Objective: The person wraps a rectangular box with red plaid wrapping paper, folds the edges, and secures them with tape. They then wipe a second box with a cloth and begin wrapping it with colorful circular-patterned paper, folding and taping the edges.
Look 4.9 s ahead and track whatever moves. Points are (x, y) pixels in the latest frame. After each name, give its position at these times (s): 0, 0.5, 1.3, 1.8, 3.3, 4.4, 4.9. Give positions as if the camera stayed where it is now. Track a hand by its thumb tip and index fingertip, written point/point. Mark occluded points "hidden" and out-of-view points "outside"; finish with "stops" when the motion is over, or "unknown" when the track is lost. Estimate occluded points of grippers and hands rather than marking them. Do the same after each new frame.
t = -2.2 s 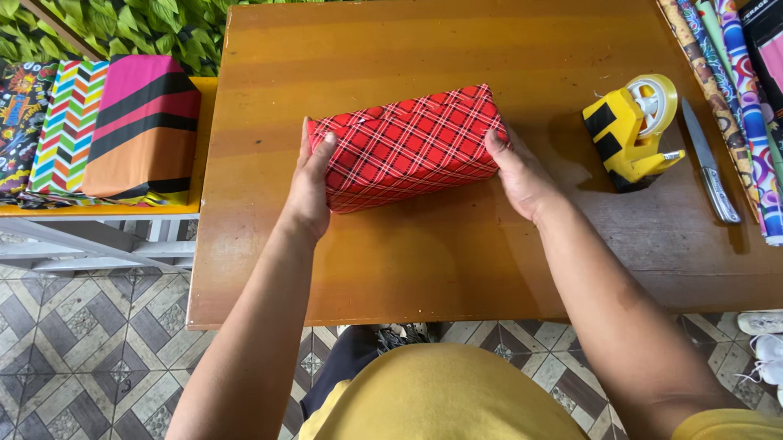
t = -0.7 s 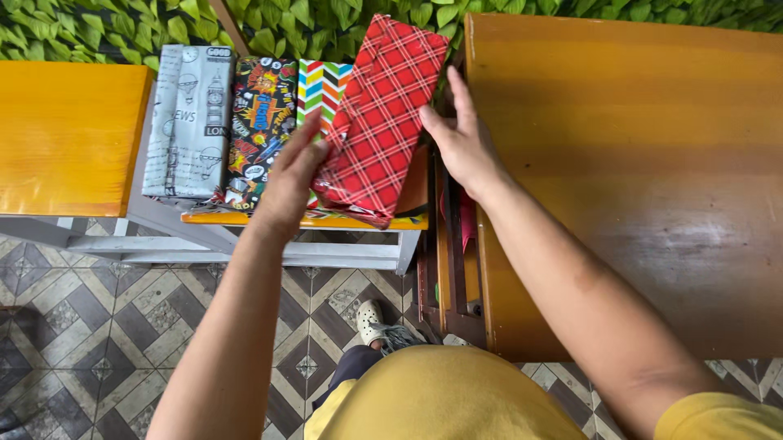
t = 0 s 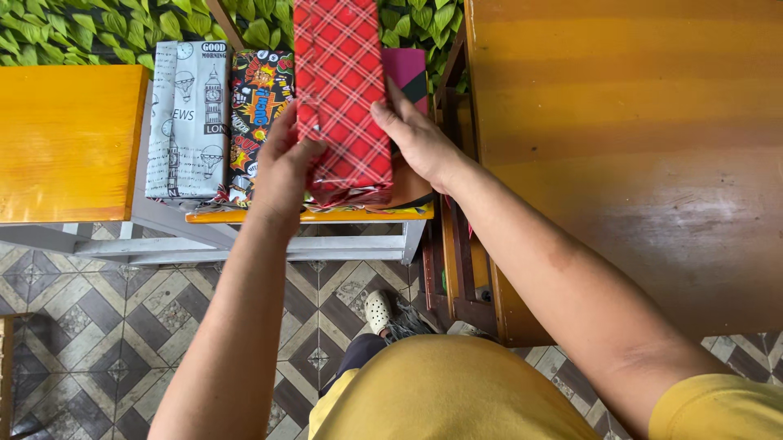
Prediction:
red plaid wrapped box: (343, 100) (325, 91) (325, 91) (356, 94) hidden hidden hidden
left hand: (318, 146)/(300, 104) (380, 110)/(369, 85) (368, 116)/(367, 77) (371, 130)/(313, 80) (735, 211)/(759, 181) outside outside
right hand: (374, 106)/(385, 70) (517, 150)/(525, 108) (536, 187)/(531, 141) (403, 138)/(406, 103) outside outside outside

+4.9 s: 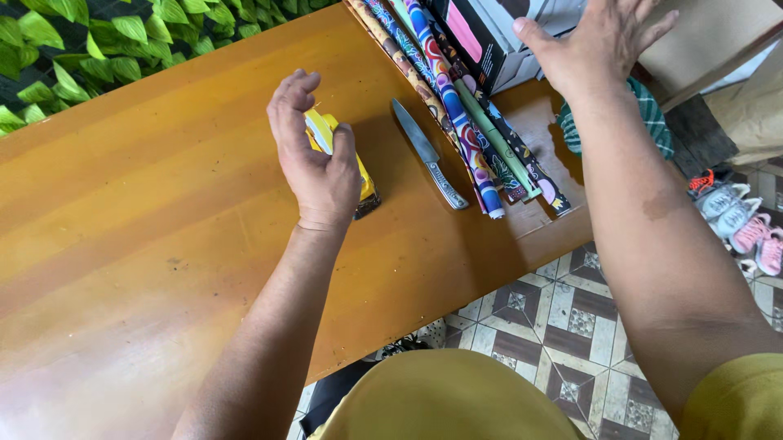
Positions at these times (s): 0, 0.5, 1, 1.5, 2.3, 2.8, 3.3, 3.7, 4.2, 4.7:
black beverage cup box: (489, 43) (490, 48) (425, 59) (195, 102) (144, 263) (168, 254) (169, 264) (170, 272) (165, 262) (189, 257)
green plaid cloth: (646, 120) (646, 120) (646, 120) (620, 70) (83, 330) (188, 199) (170, 192) (138, 223) (139, 214) (127, 238)
left hand: (337, 134)/(316, 82) (401, 115)/(390, 67) (440, 50)/(380, 18) (184, 107)/(171, 85) (129, 386)/(3, 351) (180, 332)/(46, 318) (176, 330)/(41, 316) (154, 334)/(54, 314) (129, 326)/(48, 287) (184, 331)/(76, 287)
right hand: (528, 35)/outside (524, 30)/outside (549, 96)/(585, 54) (603, 99)/(648, 61) (103, 350)/(73, 304) (172, 183)/(174, 158) (167, 202)/(161, 178) (135, 271)/(123, 243) (123, 217)/(136, 193) (125, 260)/(109, 234)

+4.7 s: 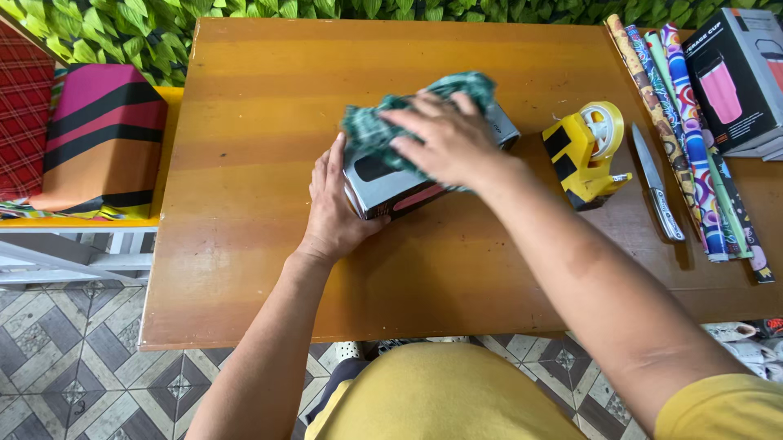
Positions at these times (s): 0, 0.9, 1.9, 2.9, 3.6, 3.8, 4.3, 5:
black beverage cup box: (416, 165) (404, 98) (425, 100) (467, 114) (473, 123) (450, 100) (422, 125) (406, 187)
green plaid cloth: (410, 122) (532, 92) (447, 189) (452, 226) (552, 64) (449, 227) (519, 133) (464, 129)
left hand: (387, 222)/(346, 141) (350, 157)/(327, 143) (405, 166)/(349, 111) (443, 182)/(388, 106) (430, 189)/(398, 125) (428, 165)/(388, 104) (404, 204)/(377, 113) (372, 252)/(391, 185)
right hand: (394, 139)/(385, 112) (589, 64)/(567, 43) (456, 157)/(463, 124) (524, 111)/(477, 105) (540, 107)/(489, 99) (511, 131)/(472, 120) (517, 128)/(514, 111) (465, 105)/(473, 87)

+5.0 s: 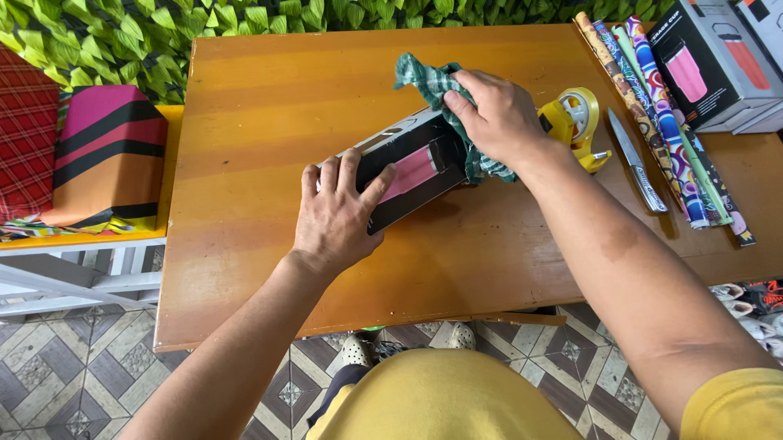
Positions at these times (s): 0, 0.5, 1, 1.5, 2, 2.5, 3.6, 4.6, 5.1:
black beverage cup box: (404, 169) (405, 154) (400, 137) (386, 145) (412, 155) (386, 153) (394, 123) (384, 166) (369, 161)
green plaid cloth: (453, 112) (467, 187) (449, 162) (542, 138) (472, 76) (412, 200) (420, 246) (461, 120) (429, 149)
left hand: (376, 234)/(390, 167) (357, 228)/(362, 158) (396, 190)/(378, 146) (385, 189)/(434, 120) (453, 109)/(388, 76) (404, 125)/(351, 107) (429, 112)/(349, 46) (412, 155)/(354, 90) (402, 141)/(342, 88)
right hand: (451, 90)/(457, 74) (480, 117)/(463, 113) (432, 150)/(437, 135) (570, 132)/(585, 117) (452, 136)/(461, 102) (421, 241)/(405, 222) (455, 151)/(431, 147) (451, 138)/(452, 115) (426, 185)/(428, 162)

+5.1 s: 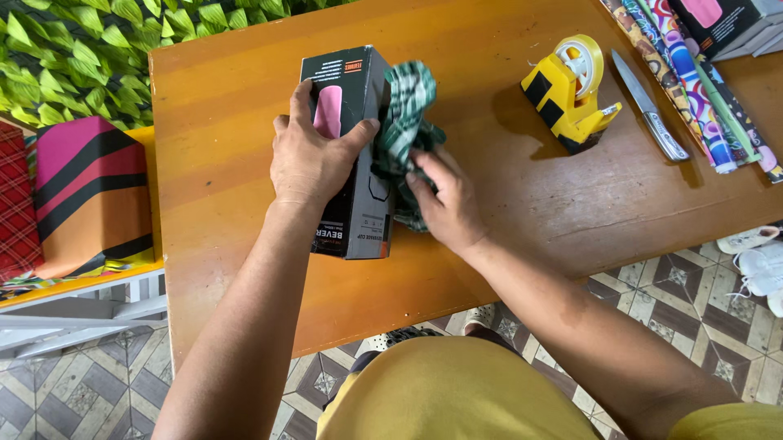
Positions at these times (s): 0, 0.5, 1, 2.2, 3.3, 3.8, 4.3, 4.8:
black beverage cup box: (349, 153) (350, 139) (301, 111) (250, 64) (214, 79) stops
green plaid cloth: (406, 134) (456, 109) (456, 153) (542, 187) (376, 176) (628, 114) outside outside
yellow tape dispenser: (569, 94) (569, 94) (569, 94) (545, 85) (291, 73) (287, 83) stops
colorful circle-patterned wrapping paper roll: (691, 79) (691, 79) (691, 79) (691, 79) (691, 79) (691, 79) (691, 79) (670, 60)
left hand: (376, 132)/(301, 84) (407, 160)/(347, 48) (338, 159)/(379, 71) (278, 127)/(290, 63) (308, 88)/(272, 43) (596, 115)/(602, 88) (683, 144)/(685, 128) (627, 142)/(628, 123)
right hand: (410, 173)/(408, 148) (512, 84)/(504, 57) (473, 126)/(475, 128) (546, 137)/(574, 119) (347, 125)/(371, 77) (729, 44)/(732, 35) outside (678, 109)/(691, 103)

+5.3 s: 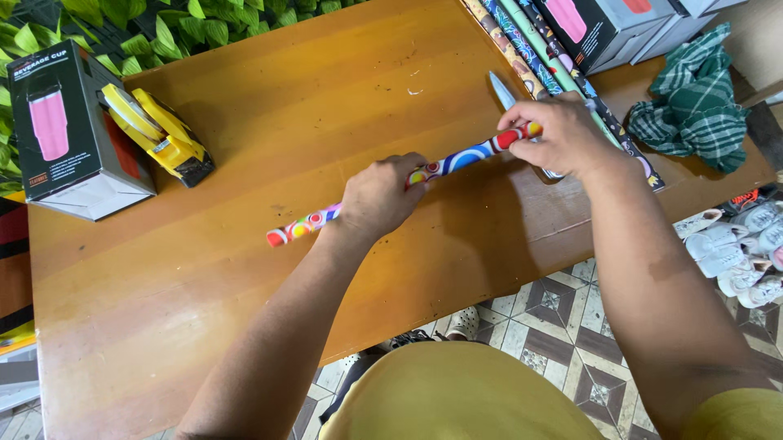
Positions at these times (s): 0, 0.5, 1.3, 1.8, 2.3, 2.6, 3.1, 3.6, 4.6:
colorful circle-patterned wrapping paper roll: (410, 180) (395, 175) (360, 153) (360, 179) (376, 149) (369, 140) (372, 169) (359, 175) (358, 173)
kitchen knife: (511, 104) (519, 118) (457, 160) (447, 136) (412, 190) (413, 184) (422, 171) (445, 150) (495, 113)
left hand: (427, 184)/(425, 163) (401, 178)/(404, 173) (397, 154)/(406, 150) (338, 198)/(341, 176) (330, 194)/(338, 189) (321, 196)/(332, 183) (328, 209)/(335, 196) (328, 214)/(323, 203) (336, 203)/(330, 180)
right hand: (504, 144)/(502, 127) (531, 139)/(536, 126) (475, 183)/(492, 159) (458, 155)/(462, 123) (428, 200)/(428, 177) (429, 193)/(430, 172) (436, 180)/(439, 161) (461, 162)/(467, 145) (471, 150)/(478, 116)

